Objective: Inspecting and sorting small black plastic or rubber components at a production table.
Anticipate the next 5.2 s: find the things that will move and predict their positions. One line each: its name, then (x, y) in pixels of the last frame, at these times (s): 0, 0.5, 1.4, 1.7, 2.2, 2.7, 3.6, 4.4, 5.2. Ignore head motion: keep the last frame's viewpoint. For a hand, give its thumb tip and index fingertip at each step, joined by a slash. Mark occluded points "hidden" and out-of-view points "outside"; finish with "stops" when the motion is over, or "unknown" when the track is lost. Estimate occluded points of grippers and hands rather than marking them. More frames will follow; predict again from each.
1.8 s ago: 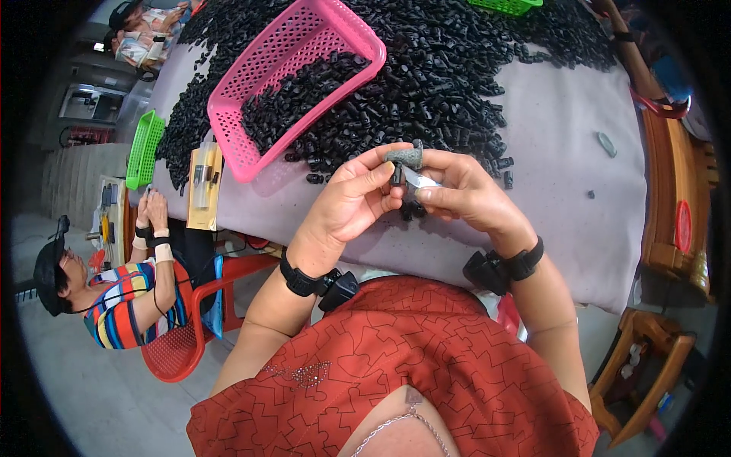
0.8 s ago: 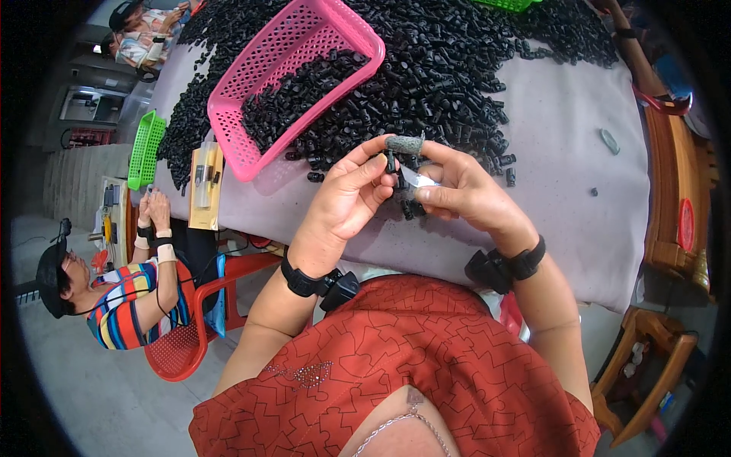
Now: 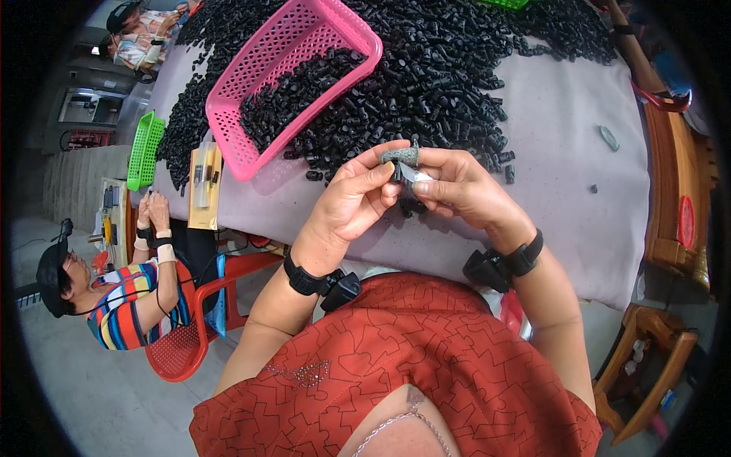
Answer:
small trimming knife with taped handle: (420, 178) (421, 178) (439, 149) (436, 155) (433, 156) (418, 180) (419, 188) (421, 185) (437, 162)
small black plastic component: hidden hidden hidden (387, 184) (386, 165) (395, 164) (398, 179) (401, 183) (384, 165)
left hand: (386, 165)/(404, 142) (388, 166)/(405, 140) (389, 194)/(393, 179) (382, 193)/(387, 176) (383, 174)/(386, 154) (383, 156)/(394, 135) (389, 170)/(404, 139) (392, 173)/(408, 142) (374, 161)/(388, 148)
right hand: (415, 187)/(392, 164) (414, 188)/(390, 161) (433, 150)/(418, 140) (427, 157)/(418, 153) (426, 159)/(414, 154) (414, 188)/(392, 147) (415, 195)/(390, 166) (416, 194)/(391, 170) (430, 163)/(408, 142)

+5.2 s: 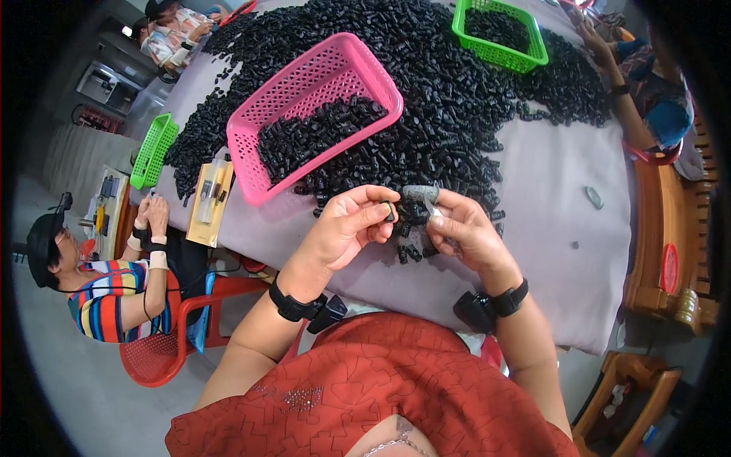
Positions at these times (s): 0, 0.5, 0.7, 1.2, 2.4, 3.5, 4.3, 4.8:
small trimming knife with taped handle: (436, 215) (441, 207) (446, 205) (453, 236) (443, 234) (402, 261) (398, 264) (423, 236)
small black plastic component: (389, 213) (296, 120) hidden hidden hidden hidden hidden hidden
small black plastic component: hidden hidden hidden hidden (392, 226) (387, 241) (385, 248) (373, 230)
left hand: (381, 207)/(394, 198) (303, 126)/(304, 109) (321, 145)/(313, 119) (417, 258)/(420, 238) (389, 230)/(392, 223) (378, 231)/(392, 219) (377, 238)/(393, 220) (367, 223)/(385, 211)
right hand: (431, 215)/(413, 194) (436, 212)/(419, 187) (441, 209)/(426, 182) (441, 243)/(431, 218) (432, 243)/(428, 208) (395, 262)/(389, 235) (389, 271)/(383, 234) (411, 245)/(405, 217)

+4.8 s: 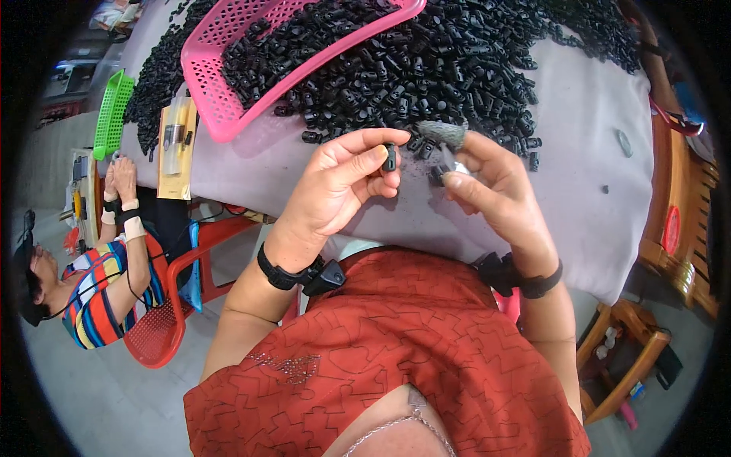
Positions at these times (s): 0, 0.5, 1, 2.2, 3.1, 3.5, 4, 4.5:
small trimming knife with taped handle: (458, 168) (442, 173) (432, 183) (426, 196) (427, 187) (479, 166) (458, 170) (450, 176)
small black plastic component: (388, 158) (386, 153) (394, 155) (398, 179) (398, 170) (245, 29) hidden hidden
left hand: (381, 150)/(402, 132) (373, 140)/(395, 131) (384, 146)/(399, 125) (389, 169)/(409, 132) (391, 158)/(409, 124) (242, 46)/(233, 19) (332, 144)/(328, 127) (332, 127)/(336, 114)
right hand: (445, 180)/(432, 141) (429, 184)/(425, 164) (420, 194)/(409, 143) (420, 211)/(395, 167) (419, 201)/(396, 162) (467, 171)/(451, 133) (446, 174)/(436, 160) (438, 188)/(435, 173)

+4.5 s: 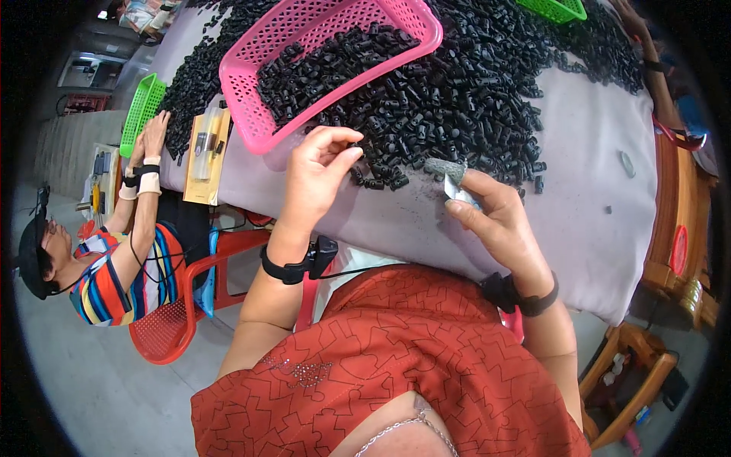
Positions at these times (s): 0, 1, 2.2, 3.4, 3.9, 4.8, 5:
small trimming knife with taped handle: (460, 195) (441, 189) (433, 201) (441, 196) (456, 187) (434, 202) (433, 205)
small black plastic component: (354, 149) (412, 180) (415, 181) (417, 191) (397, 171) (414, 185) (413, 185)
left hand: (356, 148)/(361, 136) (405, 168)/(414, 143) (403, 177)/(420, 154) (407, 184)/(426, 160) (388, 168)/(405, 155) (406, 172)/(419, 153) (405, 175)/(420, 156)
right hand: (450, 206)/(447, 193) (430, 198)/(418, 166) (425, 211)/(415, 176) (432, 205)/(419, 186) (445, 194)/(436, 177) (425, 212)/(414, 166) (425, 214)/(412, 169)

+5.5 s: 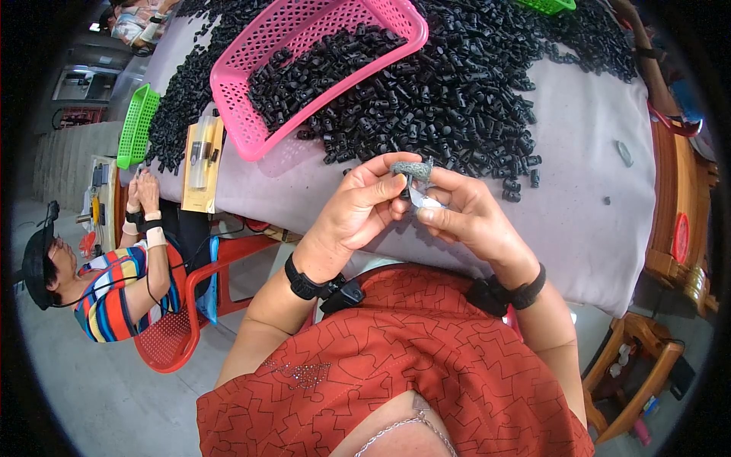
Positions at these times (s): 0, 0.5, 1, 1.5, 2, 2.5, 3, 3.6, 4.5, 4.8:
small trimming knife with taped handle: (427, 202) (431, 204) (434, 199) (433, 200) (490, 175) (517, 173) (497, 178) (461, 198) (436, 202) (432, 202)
small black plastic component: hidden hidden hidden hidden (457, 191) (457, 191) (470, 188) (409, 174) (413, 184) (415, 186)
left hand: (400, 179)/(416, 156) (402, 179)/(418, 156) (404, 185)/(421, 163) (404, 182)/(421, 159) (270, 84)/(264, 56) (444, 197)/(447, 185) (455, 207)/(462, 202) (404, 171)/(413, 157) (406, 168)/(413, 142) (411, 170)/(419, 148)
right hand: (419, 210)/(403, 174) (423, 211)/(409, 183) (424, 209)/(409, 183) (424, 211)/(409, 188) (482, 177)/(466, 146) (511, 171)/(498, 150) (489, 178)/(479, 164) (454, 207)/(444, 163) (429, 213)/(418, 170) (426, 211)/(413, 175)

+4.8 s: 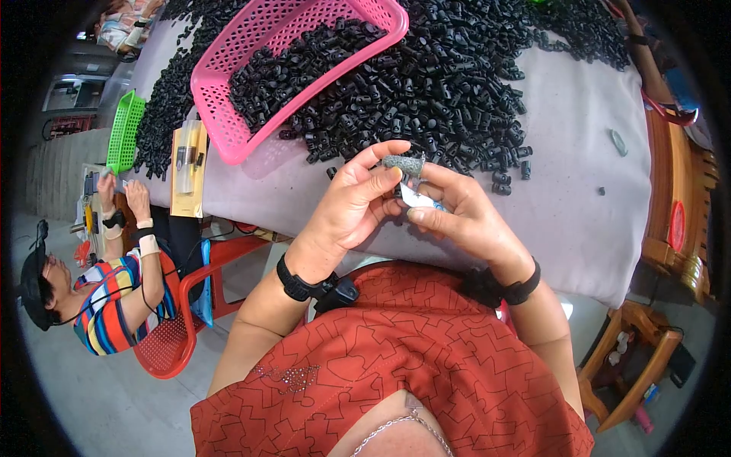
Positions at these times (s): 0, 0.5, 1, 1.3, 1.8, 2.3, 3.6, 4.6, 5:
small trimming knife with taped handle: (418, 200) (419, 204) (425, 200) (437, 185) (438, 190) (421, 197) (419, 209) (421, 207) (423, 203)
small black plastic component: (401, 184) (402, 182) (401, 190) (389, 172) (379, 171) (397, 176) (404, 188) stops
left hand: (396, 167)/(404, 144) (395, 164)/(406, 144) (395, 171)/(409, 151) (380, 160)/(399, 148) (369, 157)/(387, 153) (381, 168)/(396, 148) (393, 178)/(404, 147) stops
right hand: (412, 210)/(398, 172) (411, 215)/(400, 178) (415, 212)/(401, 185) (426, 192)/(413, 174) (427, 198)/(419, 189) (415, 207)/(403, 172) (414, 221)/(399, 174) (415, 216)/(399, 176) (416, 210)/(403, 182)

